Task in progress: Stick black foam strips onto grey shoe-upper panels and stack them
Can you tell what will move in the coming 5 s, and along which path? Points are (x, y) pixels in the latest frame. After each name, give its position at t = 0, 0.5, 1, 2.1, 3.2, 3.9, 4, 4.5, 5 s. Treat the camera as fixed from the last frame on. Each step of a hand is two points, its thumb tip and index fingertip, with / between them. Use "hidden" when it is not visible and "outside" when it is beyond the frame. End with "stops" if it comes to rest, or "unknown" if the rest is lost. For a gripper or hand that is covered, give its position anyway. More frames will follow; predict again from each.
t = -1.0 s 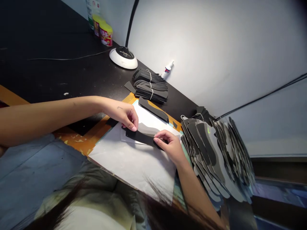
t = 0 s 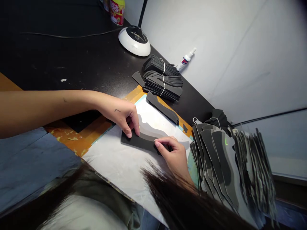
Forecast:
left hand: (131, 138)/(139, 138) (130, 137)/(137, 136) (130, 135)/(130, 132) (133, 133)/(130, 133) (130, 127)/(127, 130) (130, 127)/(125, 131) (130, 127)/(125, 131) stops

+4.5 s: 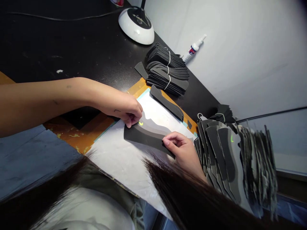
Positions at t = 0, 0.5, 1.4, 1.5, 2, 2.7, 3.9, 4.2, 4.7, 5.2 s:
left hand: (132, 122)/(127, 126) (131, 124)/(127, 126) (131, 121)/(132, 131) (130, 123)/(133, 135) (129, 140)/(131, 139) (131, 139)/(127, 138) (133, 142)/(142, 133) (133, 142)/(142, 132) (135, 145)/(134, 134) (138, 144)/(134, 134)

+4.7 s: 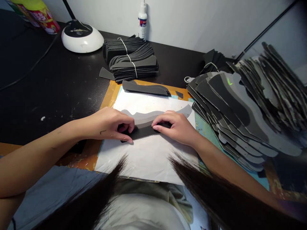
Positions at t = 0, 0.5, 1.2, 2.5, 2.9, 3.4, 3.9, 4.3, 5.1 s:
left hand: (132, 142)/(128, 134) (134, 140)/(128, 134) (136, 138)/(142, 135) (133, 131)/(150, 122) (126, 135)/(144, 127) (122, 135)/(118, 138) (124, 138)/(122, 141) (125, 137)/(119, 139) (124, 137)/(119, 138)
right hand: (154, 126)/(154, 129) (154, 126)/(153, 128) (154, 126)/(153, 128) (155, 125)/(154, 126) (156, 124)/(156, 126) (154, 122)/(157, 124) (156, 125)/(157, 116) (157, 124)/(162, 124) (159, 130)/(162, 126)

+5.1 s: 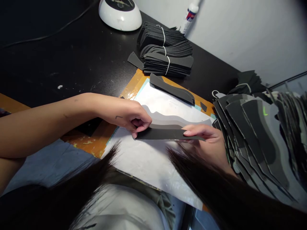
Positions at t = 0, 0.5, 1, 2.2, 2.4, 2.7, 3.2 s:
black foam strip: (161, 134) (162, 133) (161, 133) (165, 133) (165, 133) stops
grey shoe-upper panel with green logo: (164, 121) (164, 120) (165, 120) (168, 121) (169, 120) stops
left hand: (140, 133)/(135, 133) (140, 136)/(141, 139) (141, 135)/(144, 142) (146, 141)/(152, 135) (149, 140)/(151, 131) (150, 140)/(153, 133) (149, 137)/(158, 137)
right hand: (182, 140)/(187, 137) (186, 134)/(185, 133) (186, 133)/(184, 133) (187, 132)/(182, 134) (188, 131)/(183, 133) (187, 135)/(184, 133) (186, 131)/(187, 133)

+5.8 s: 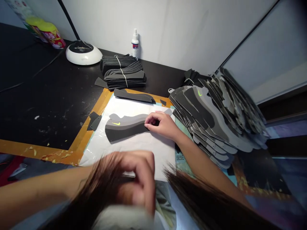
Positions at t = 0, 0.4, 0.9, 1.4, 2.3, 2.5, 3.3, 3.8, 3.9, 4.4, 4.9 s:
left hand: (146, 209)/(149, 199) (127, 130)/(125, 131) (127, 131)/(128, 134) (125, 136)/(126, 137) (109, 135)/(111, 137) (110, 136)/(112, 139) (109, 136)/(115, 140) (121, 136)/(118, 138) (121, 136)/(118, 138) (123, 139)/(115, 137) (128, 137)/(115, 135)

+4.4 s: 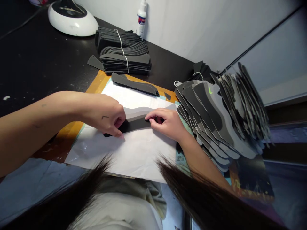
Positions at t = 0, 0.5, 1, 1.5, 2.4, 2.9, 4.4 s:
black foam strip: (132, 125) (132, 125) (133, 125) (134, 125) (140, 124) stops
grey shoe-upper panel with green logo: (134, 113) (135, 113) (136, 113) (139, 112) (144, 110) stops
left hand: (120, 134)/(110, 131) (125, 132)/(110, 129) (127, 130)/(113, 126) (128, 128)/(126, 127) (138, 128)/(131, 124) stops

